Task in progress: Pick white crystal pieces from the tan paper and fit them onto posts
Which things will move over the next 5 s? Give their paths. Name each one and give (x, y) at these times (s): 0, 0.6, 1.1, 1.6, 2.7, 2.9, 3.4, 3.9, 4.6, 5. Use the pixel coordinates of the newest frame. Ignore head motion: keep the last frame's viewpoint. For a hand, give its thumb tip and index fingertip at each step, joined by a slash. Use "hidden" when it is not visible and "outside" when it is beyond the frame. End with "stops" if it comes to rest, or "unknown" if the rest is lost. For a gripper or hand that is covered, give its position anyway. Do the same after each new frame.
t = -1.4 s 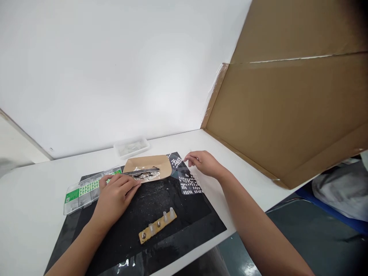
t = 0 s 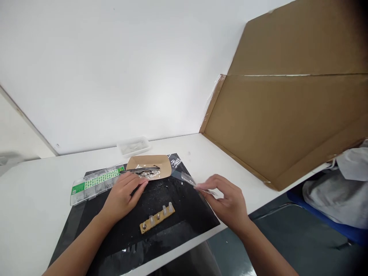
clear sheet of white crystal stickers: (197, 186) (149, 175) (154, 173) (151, 181) (143, 175) (144, 176) (146, 174) (146, 175) (147, 172) (152, 169)
left hand: (145, 185)/(148, 184) (147, 180)/(145, 180) (146, 181)/(139, 178) (145, 182)/(142, 178) (140, 178)/(137, 176) (144, 181)/(141, 176) (144, 182)/(141, 178) (143, 181)/(140, 179) (145, 186)/(146, 178) (147, 186)/(146, 179)
right hand: (203, 190)/(199, 191) (161, 181)/(156, 187) (166, 179)/(161, 173) (163, 172)/(162, 158) (153, 188)/(155, 181) (154, 188)/(156, 183) (155, 180)/(158, 181) (157, 185)/(156, 184) (157, 176)/(156, 179) (160, 174)/(159, 172)

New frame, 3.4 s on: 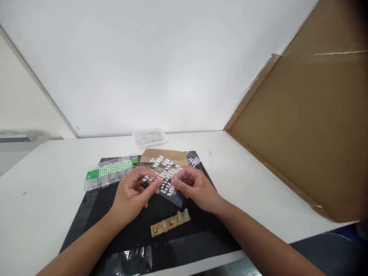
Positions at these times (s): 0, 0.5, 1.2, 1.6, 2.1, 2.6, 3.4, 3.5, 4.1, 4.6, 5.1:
clear sheet of white crystal stickers: (164, 176) (164, 177) (164, 173) (171, 169) (170, 170) (169, 172) (170, 172) (170, 172) (211, 178) (217, 193) (217, 193)
left hand: (159, 181)/(156, 176) (157, 180)/(154, 176) (160, 186)/(162, 178) (162, 186)/(162, 178) (162, 188)/(165, 184) (162, 187)/(167, 182) (164, 188)/(168, 183) (164, 188)/(168, 183) (157, 201)/(160, 195) (168, 252)/(166, 244) (166, 262)/(167, 253)
right hand: (173, 182)/(175, 183) (175, 190)/(173, 187) (175, 178)/(173, 180) (179, 176)/(177, 171) (174, 181)/(177, 175) (174, 184)/(181, 177) (174, 185)/(185, 178) (174, 185)/(185, 178) (212, 183)/(220, 173) (198, 262)/(192, 240) (174, 273)/(172, 271)

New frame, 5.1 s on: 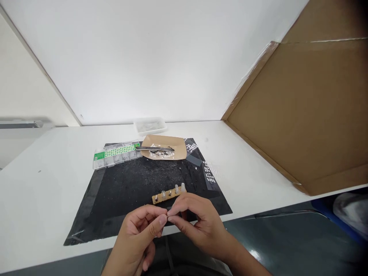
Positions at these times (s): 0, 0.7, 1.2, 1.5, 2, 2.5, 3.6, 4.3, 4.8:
left hand: (165, 214)/(166, 213) (154, 204)/(154, 192) (154, 200)/(158, 198) (153, 199)/(159, 197) (153, 200)/(158, 197) (154, 199)/(159, 197) (154, 199)/(159, 200) (153, 202)/(158, 200) (152, 201)/(155, 198)
right hand: (172, 221)/(170, 219) (169, 199)/(167, 200) (164, 198)/(163, 200) (161, 198)/(162, 202) (159, 198)/(158, 200) (160, 196)/(157, 199) (158, 195)/(161, 204) (197, 195)/(189, 190) (191, 195)/(194, 180)

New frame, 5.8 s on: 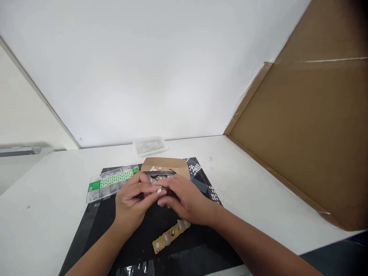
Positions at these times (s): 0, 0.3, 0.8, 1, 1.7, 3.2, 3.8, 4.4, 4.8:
left hand: (160, 188)/(160, 187) (165, 193)/(166, 193) (165, 192)/(165, 192) (166, 200)/(165, 191) (161, 196)/(165, 190) (162, 194)/(169, 186) (163, 192)/(168, 184) stops
right hand: (159, 197)/(154, 187) (169, 194)/(163, 197) (168, 194)/(169, 200) (168, 194)/(164, 196) (168, 195)/(165, 195) (171, 190)/(168, 192) (171, 185)/(166, 186) (172, 186)/(171, 195) (170, 186)/(170, 193)

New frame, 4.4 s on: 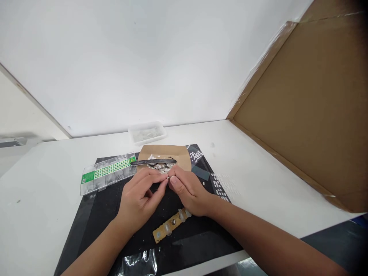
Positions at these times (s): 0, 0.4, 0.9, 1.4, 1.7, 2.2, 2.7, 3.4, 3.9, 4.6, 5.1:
right hand: (172, 177)/(172, 186) (170, 177)/(170, 184) (169, 176)/(167, 181) (172, 176)/(168, 181) (177, 177)/(168, 180) (177, 177)/(169, 180) (178, 177)/(171, 181) (172, 180)/(165, 184) (171, 177)/(165, 182) (170, 176)/(165, 183) (170, 175)/(164, 185)

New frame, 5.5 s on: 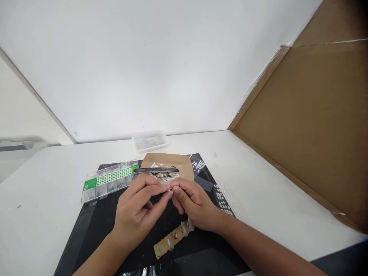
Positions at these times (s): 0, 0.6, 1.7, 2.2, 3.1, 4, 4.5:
shiny silver nail tip: (171, 188) (173, 183) (174, 189) (171, 200) (157, 253) (159, 249) (157, 248)
small white crystal sticker: (172, 185) (173, 183) (173, 189) (170, 201) (155, 252) (158, 249) (157, 247)
left hand: (166, 195)/(171, 188) (156, 184)/(159, 177) (163, 195)/(168, 182) (169, 202)/(174, 193) (156, 247)/(163, 250) (158, 253)/(160, 253) (158, 257)/(159, 248)
right hand: (173, 188)/(167, 198) (176, 181)/(166, 194) (178, 181)/(167, 200) (180, 196)/(165, 205) (171, 203)/(163, 188) (172, 213)/(162, 197) (198, 178)/(195, 180)

